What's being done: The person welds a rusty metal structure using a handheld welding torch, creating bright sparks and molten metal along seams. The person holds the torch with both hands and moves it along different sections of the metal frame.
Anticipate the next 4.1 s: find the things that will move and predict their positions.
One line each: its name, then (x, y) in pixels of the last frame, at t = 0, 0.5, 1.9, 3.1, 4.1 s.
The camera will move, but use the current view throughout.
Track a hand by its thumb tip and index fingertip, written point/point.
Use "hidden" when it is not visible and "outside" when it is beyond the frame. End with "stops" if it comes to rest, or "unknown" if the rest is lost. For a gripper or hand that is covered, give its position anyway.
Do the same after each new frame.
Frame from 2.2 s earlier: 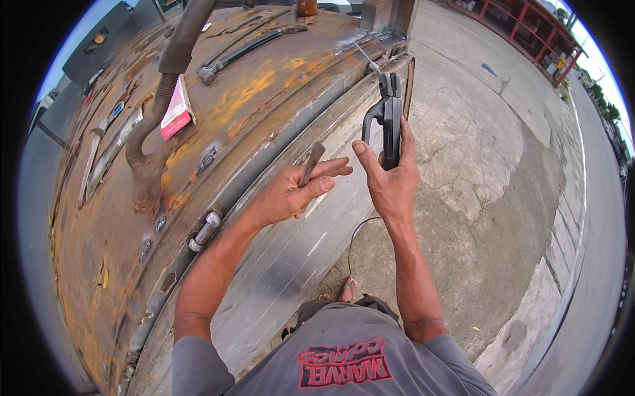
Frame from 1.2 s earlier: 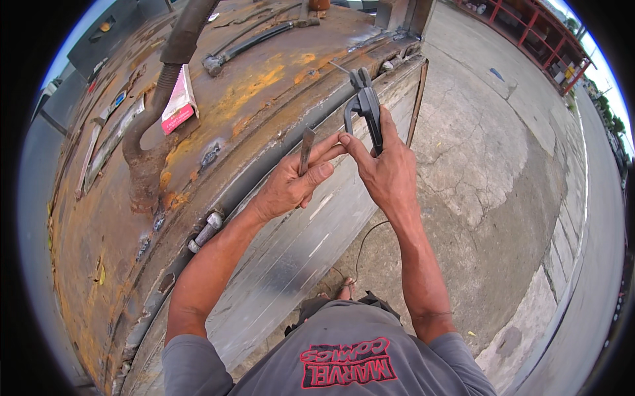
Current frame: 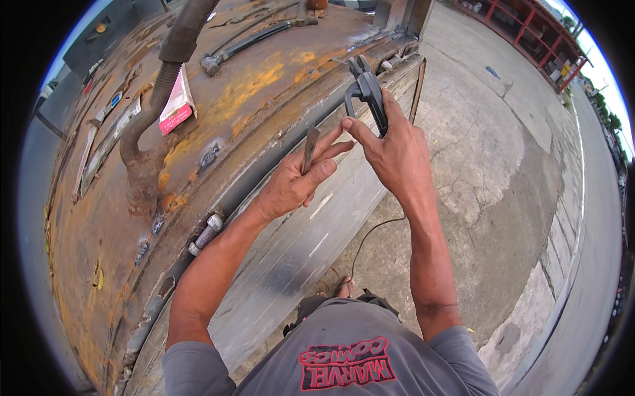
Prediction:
black welding electrode holder: (369, 92) (383, 82) (370, 89) stops
right hand: (347, 122)/(383, 103) (356, 110)/(397, 94) (350, 118)/(388, 95) (347, 121)/(384, 95) (347, 121)/(383, 97)

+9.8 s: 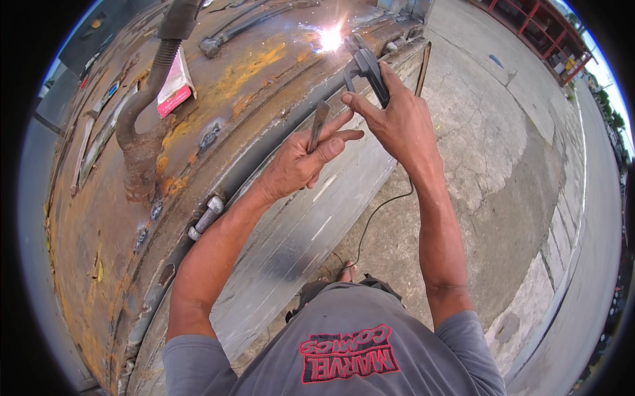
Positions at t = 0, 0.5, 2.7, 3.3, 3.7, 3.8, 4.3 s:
black welding electrode holder: (367, 67) (370, 65) (388, 77) (368, 95) (361, 81) (359, 79) (356, 81)
flat steel chisel: (316, 128) (317, 128) (318, 136) (304, 150) (311, 143) (310, 141) (305, 138)
left hand: (343, 141)/(349, 115) (344, 142)/(349, 114) (346, 147)/(357, 135) (335, 160)/(345, 137) (335, 154)/(343, 123) (333, 153)/(341, 122) (332, 149)/(337, 120)
right hand: (347, 98)/(385, 74) (348, 95)/(388, 71) (360, 105)/(403, 83) (350, 129)/(382, 108) (344, 113)/(379, 90) (343, 112)/(377, 89) (338, 112)/(371, 90)

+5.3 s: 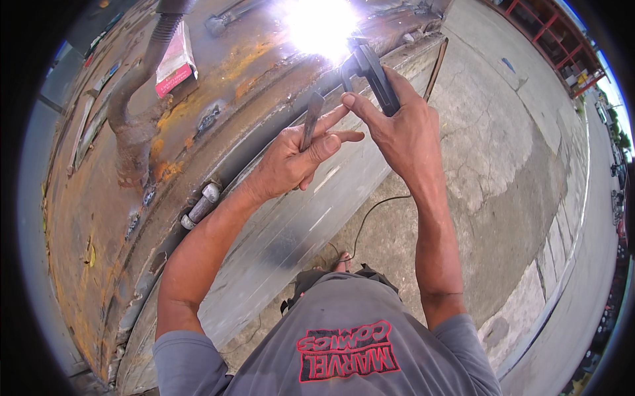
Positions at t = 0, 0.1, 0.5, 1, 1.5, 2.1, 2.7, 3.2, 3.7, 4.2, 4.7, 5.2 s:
black welding electrode holder: (370, 70) (371, 70) (369, 68) (369, 66) (367, 66) (364, 64) (364, 62) (361, 61) stops
right hand: (349, 99)/(383, 81) (350, 98)/(384, 81) (348, 98)/(380, 82) (348, 97)/(380, 79) (347, 97)/(378, 79) (346, 95)/(377, 77) (343, 94)/(376, 76) (342, 92)/(375, 76) (340, 92)/(370, 77) (341, 93)/(373, 74) (335, 92)/(370, 75) (342, 91)/(372, 73)

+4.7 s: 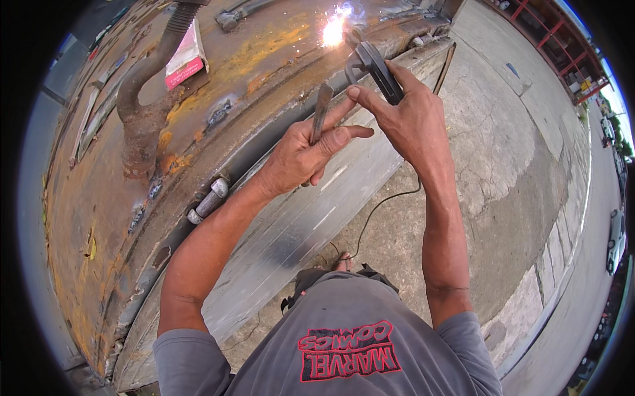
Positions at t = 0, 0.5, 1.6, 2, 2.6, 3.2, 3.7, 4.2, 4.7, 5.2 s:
right hand: (350, 92)/(383, 76) (356, 91)/(385, 75) (353, 90)/(382, 75) (353, 90)/(381, 74) (352, 92)/(380, 75) (351, 91)/(379, 76) (351, 91)/(379, 76) (358, 86)/(387, 71) (373, 83)/(382, 71) (374, 83)/(382, 69)

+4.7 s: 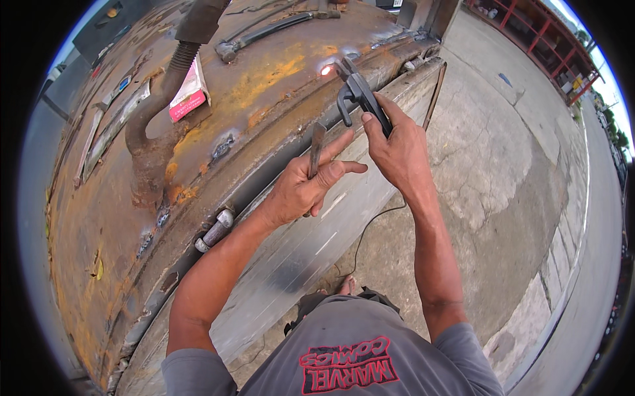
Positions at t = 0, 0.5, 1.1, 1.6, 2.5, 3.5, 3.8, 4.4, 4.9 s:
black welding electrode holder: (363, 95) (361, 96) (362, 97) (361, 98) (356, 96) (379, 90) (429, 160) (457, 247) (468, 203)
flat steel chisel: (316, 150) (317, 152) (319, 149) (318, 150) (319, 149) (318, 149) (324, 150) (346, 155) (333, 174)
left hand: (341, 162)/(349, 136) (344, 163)/(350, 136) (343, 162)/(350, 136) (343, 164)/(350, 138) (343, 161)/(351, 135) (344, 160)/(353, 143) (345, 164)/(357, 167) (359, 177)/(359, 182) (356, 189)/(349, 208)
right hand: (366, 115)/(375, 101) (367, 114)/(375, 99) (365, 114)/(372, 100) (365, 116)/(373, 102) (366, 114)/(369, 102) (385, 116)/(392, 105) (428, 180)/(429, 175) (453, 260)/(455, 256) (465, 218)/(464, 212)

